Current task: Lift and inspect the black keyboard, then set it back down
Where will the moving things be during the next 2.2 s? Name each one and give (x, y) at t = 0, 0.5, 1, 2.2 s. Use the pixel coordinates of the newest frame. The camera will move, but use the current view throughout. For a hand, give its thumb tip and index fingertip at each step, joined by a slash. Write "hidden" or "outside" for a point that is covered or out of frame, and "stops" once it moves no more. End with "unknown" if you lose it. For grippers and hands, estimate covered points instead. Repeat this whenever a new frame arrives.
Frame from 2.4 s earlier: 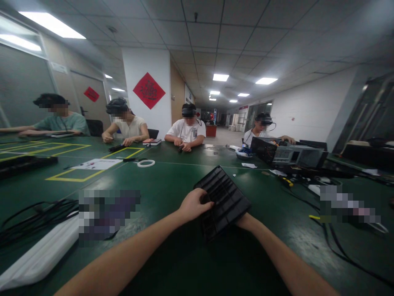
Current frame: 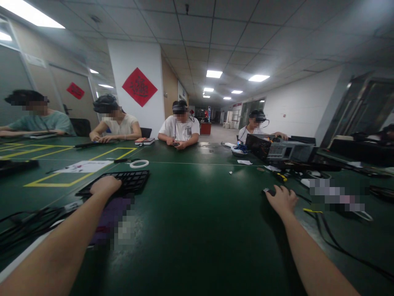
black keyboard: (116, 183) (135, 171) (153, 161) (224, 201)
black computer mouse: (270, 193) (270, 194) (252, 184) hidden
right hand: (268, 191)/(274, 187) (266, 193)/(272, 188) (250, 188)/(252, 180) (221, 205)/(214, 198)

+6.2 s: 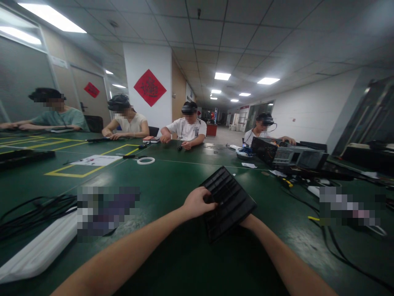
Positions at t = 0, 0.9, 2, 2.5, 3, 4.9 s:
black keyboard: (226, 203) hidden (115, 179) (143, 165) (164, 156) (215, 206)
black computer mouse: hidden (221, 208) (270, 198) (269, 196) (253, 189) hidden
right hand: (223, 208)/(217, 200) (221, 217)/(216, 202) (268, 199)/(271, 194) (268, 198)/(271, 193) (250, 192)/(251, 184) (225, 213)/(218, 191)

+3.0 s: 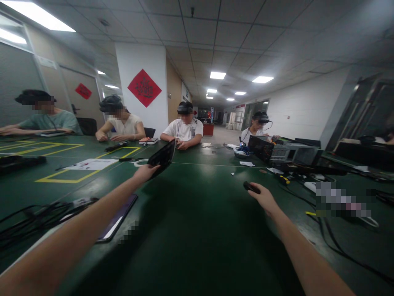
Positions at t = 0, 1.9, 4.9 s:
black keyboard: (161, 158) (215, 208) (225, 208)
left hand: (162, 167)/(157, 173) (212, 217)/(215, 198) (208, 208)/(212, 207)
right hand: (249, 191)/(250, 183) (225, 214)/(218, 192) unknown

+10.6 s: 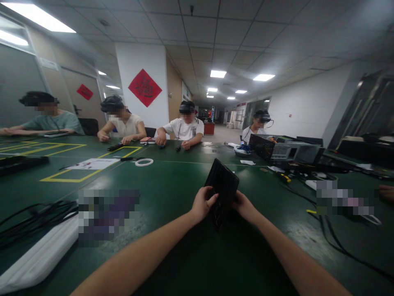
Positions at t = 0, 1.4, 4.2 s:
black keyboard: (220, 192) (228, 198) (228, 199)
left hand: (217, 195)/(213, 189) (203, 188)/(204, 190) (208, 189)/(210, 191)
right hand: (226, 201)/(223, 191) (224, 199)/(215, 194) (228, 206)/(222, 204)

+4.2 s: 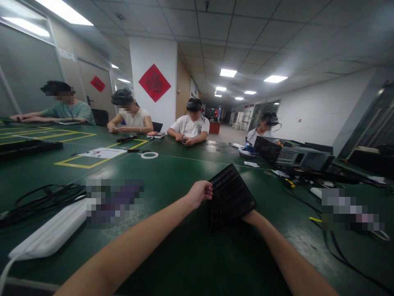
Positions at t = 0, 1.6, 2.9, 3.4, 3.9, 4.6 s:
black keyboard: (230, 197) hidden (117, 171) (117, 172) (155, 176) (220, 184)
black computer mouse: hidden (231, 199) (280, 198) (280, 198) (273, 195) (234, 196)
right hand: (229, 204)/(223, 202) (233, 205)/(229, 188) (278, 200)/(283, 197) (278, 200)/(283, 197) (271, 196)/(274, 191) (224, 201)/(221, 190)

